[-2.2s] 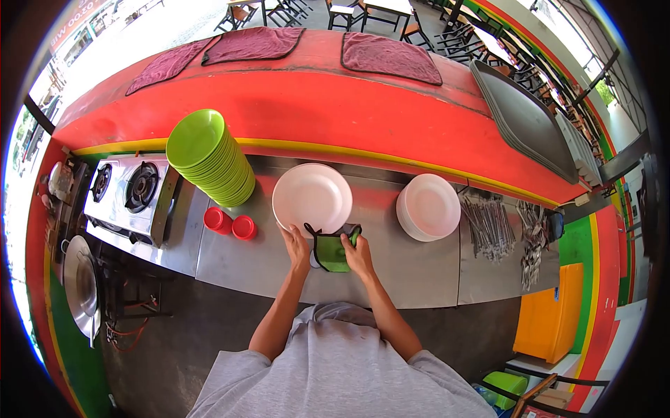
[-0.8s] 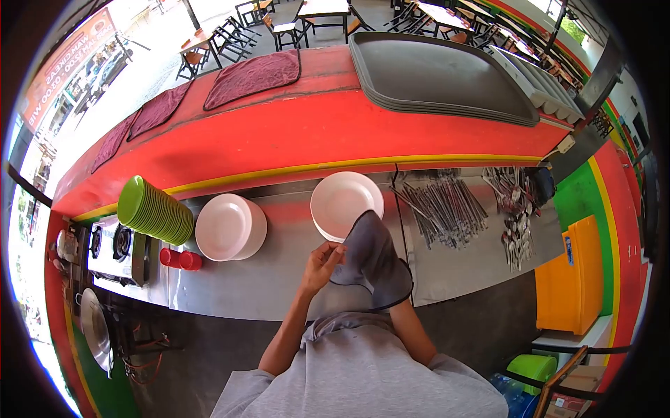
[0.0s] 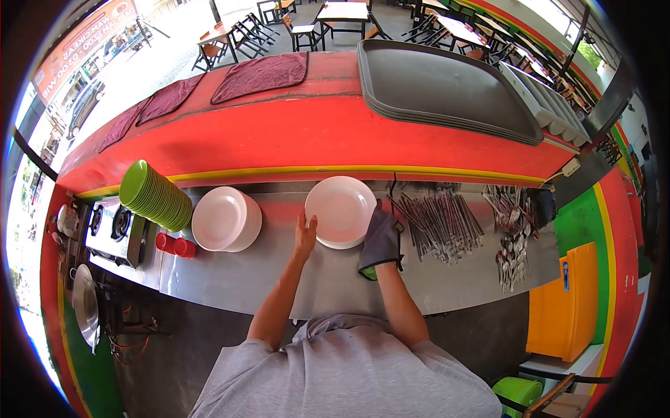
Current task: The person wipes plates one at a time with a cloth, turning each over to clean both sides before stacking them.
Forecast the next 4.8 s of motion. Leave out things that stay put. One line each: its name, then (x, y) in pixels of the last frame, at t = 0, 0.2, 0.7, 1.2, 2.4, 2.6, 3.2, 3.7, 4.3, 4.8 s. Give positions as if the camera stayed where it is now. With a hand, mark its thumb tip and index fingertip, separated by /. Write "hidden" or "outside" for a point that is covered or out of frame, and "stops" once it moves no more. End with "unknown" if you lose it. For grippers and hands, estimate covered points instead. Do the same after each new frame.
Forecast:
green and gray cloth: (381, 242) (377, 243) (373, 245) (371, 245) (353, 262) (326, 258) (294, 258) (286, 264) (264, 281) (256, 291)
white plate: (341, 210) (341, 210) (340, 209) (340, 211) (318, 240) (316, 242) (276, 264) (258, 274) (234, 294) (222, 285)
left hand: (315, 215)/(305, 207) (316, 218)/(306, 208) (316, 220)/(305, 211) (314, 223)/(302, 210) (275, 229)/(293, 226) (271, 232)/(290, 231) (230, 248)/(251, 250) (210, 259)/(230, 269) (193, 276)/(210, 278) (175, 270)/(195, 273)
right hand: (376, 220)/(380, 207) (382, 219)/(378, 207) (375, 220)/(377, 218) (376, 220)/(377, 218) (330, 255)/(333, 250) (296, 278)/(294, 272) (255, 261)/(260, 247) (254, 262)/(261, 251) (236, 276)/(241, 262) (251, 285)/(259, 271)

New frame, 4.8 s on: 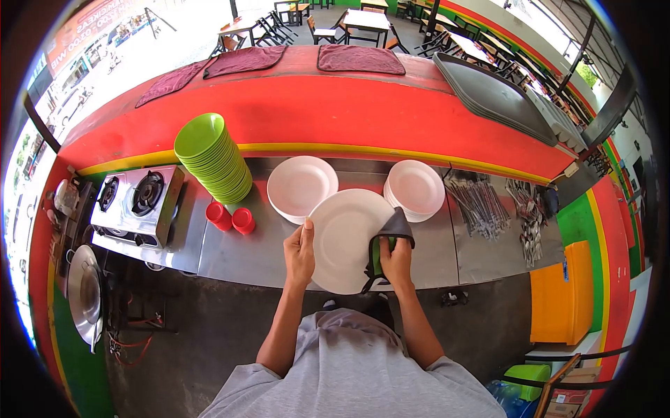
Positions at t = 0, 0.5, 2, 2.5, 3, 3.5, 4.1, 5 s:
green and gray cloth: (388, 243) (389, 253) (376, 266) (379, 265) (370, 266) (376, 261) (381, 263) (378, 269)
white plate: (352, 240) (354, 254) (356, 241) (357, 252) (344, 273) (349, 266) (357, 252) (356, 269)
left hand: (307, 220)/(322, 227) (327, 221)/(331, 235) (306, 224)/(320, 232) (320, 221)/(326, 237) (348, 239)/(349, 239) (334, 233)/(332, 245) (315, 223)/(323, 239) (342, 234)/(341, 247)
right hand: (383, 237)/(394, 222) (383, 235)/(395, 221) (385, 249)/(390, 248) (384, 240)/(393, 238) (361, 251)/(373, 238) (378, 233)/(386, 242) (395, 238)/(397, 246) (369, 246)/(386, 238)

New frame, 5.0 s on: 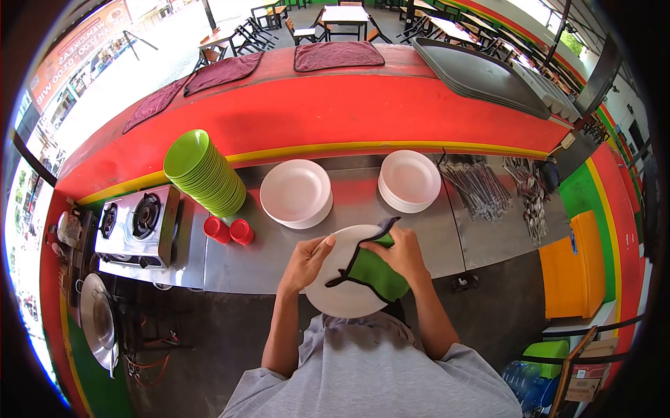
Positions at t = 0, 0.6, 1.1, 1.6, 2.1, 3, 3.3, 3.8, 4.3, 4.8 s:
green and gray cloth: (375, 268) (372, 263) (373, 266) (378, 276) (375, 260) (385, 261) (387, 263) (374, 259) (368, 247) (373, 261)
white plate: (352, 271) (349, 247) (353, 240) (352, 282) (350, 250) (354, 249) (356, 265) (347, 239) (336, 223) (349, 237)
left hand: (332, 237)/(334, 249) (296, 227)/(313, 232) (299, 232)/(317, 233) (337, 248)/(340, 258) (298, 230)/(316, 230) (306, 224)/(320, 222) (335, 235)/(339, 235) (300, 229)/(312, 227) (288, 231)/(303, 226) (304, 237)/(322, 237)
right hand: (363, 245)/(380, 235) (382, 235)/(387, 235) (383, 241)/(390, 236) (363, 254)/(379, 242) (378, 231)/(387, 234) (384, 243)/(392, 234) (372, 242)/(390, 230) (375, 228)/(390, 219) (348, 269)/(352, 244) (325, 259)/(325, 229)

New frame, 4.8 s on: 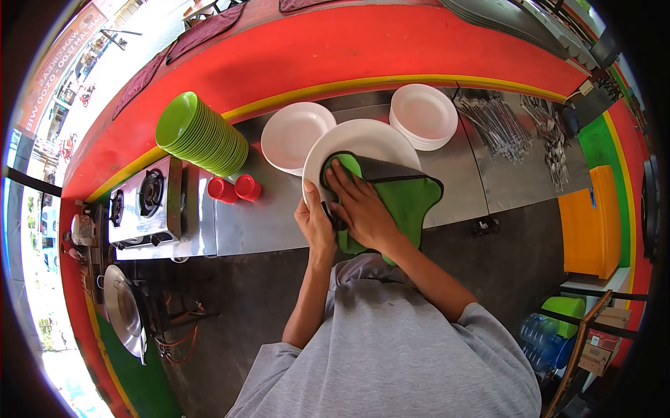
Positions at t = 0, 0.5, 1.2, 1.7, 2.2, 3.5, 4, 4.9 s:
green and gray cloth: (389, 204) (376, 198) (384, 208) (385, 192) (414, 222) (415, 208) (393, 219) (390, 213)
white plate: (360, 178) (346, 177) (363, 188) (356, 198) (375, 216) (372, 198) (381, 218) (375, 215)
left hand: (307, 183)/(329, 181) (292, 188)/(308, 181) (309, 189)/(327, 188) (304, 192)/(325, 200) (315, 183)/(331, 185) (310, 185)/(331, 211) (335, 189)/(356, 202) (325, 183)/(349, 200)
right hand: (334, 206)/(332, 171) (350, 193)/(366, 155) (335, 210)/(337, 173) (366, 176)/(382, 138) (433, 173)/(401, 158) (413, 165)/(423, 142) (364, 191)/(368, 155) (354, 208)/(352, 176)

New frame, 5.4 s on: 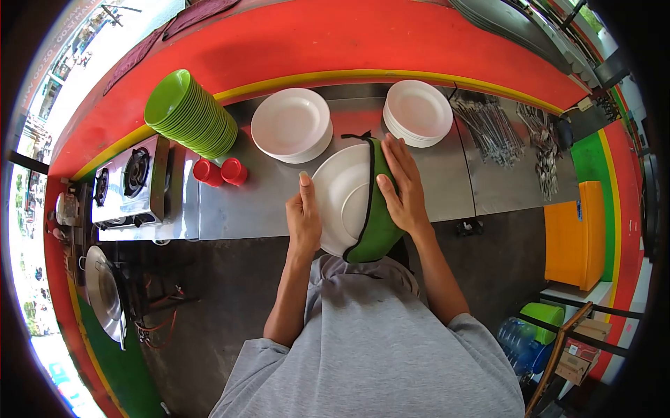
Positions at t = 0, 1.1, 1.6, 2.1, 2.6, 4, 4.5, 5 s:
green and gray cloth: (379, 204) (359, 206) (355, 221) (352, 213) (347, 211) (360, 229) (352, 217) (351, 215)
white plate: (356, 201) (355, 185) (337, 196) (338, 186) (341, 196) (346, 179) (354, 197) (342, 196)
left hand: (301, 176)/(318, 206) (298, 178)/(328, 198) (278, 183)/(314, 190) (274, 182)/(309, 183) (289, 179)/(321, 184) (284, 197)/(317, 187) (305, 189)/(339, 196) (309, 188)/(331, 205)
right hand: (377, 177)/(385, 142) (337, 217)/(336, 176) (358, 186)/(368, 150) (339, 223)/(341, 187) (315, 220)/(310, 178) (347, 218)/(367, 178) (325, 200)/(315, 175) (336, 173)/(339, 143)

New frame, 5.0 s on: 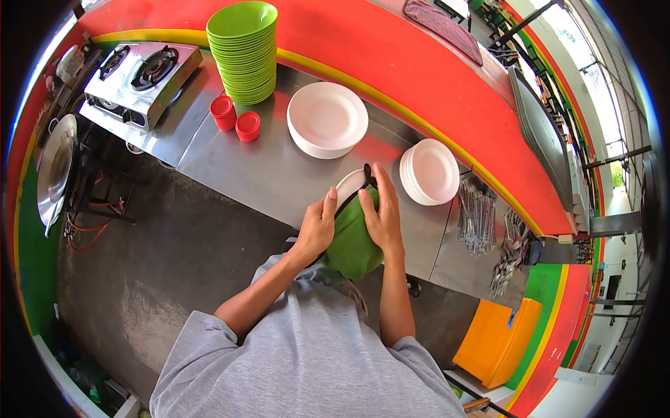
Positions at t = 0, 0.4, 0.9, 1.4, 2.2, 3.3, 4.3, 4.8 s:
green and gray cloth: (353, 232) (370, 200) (400, 242) (442, 209) (375, 181) (344, 159) (427, 179) (456, 228)
white plate: (354, 212) (368, 181) (403, 218) (396, 244) (332, 149) (328, 121) (329, 115) (329, 115)
left hand: (331, 190)/(336, 214) (320, 185)/(342, 199) (359, 232)/(361, 245) (367, 228)/(367, 215) (294, 135)/(290, 119) (299, 120)/(285, 106) (332, 142)/(315, 128) (401, 175)/(397, 171)
right hand: (362, 191)/(377, 167) (408, 232)/(392, 228) (440, 226)/(426, 212) (436, 216)/(420, 210) (394, 142)/(370, 132) (366, 142)/(362, 135) (454, 201)/(447, 178) (441, 229)/(434, 221)

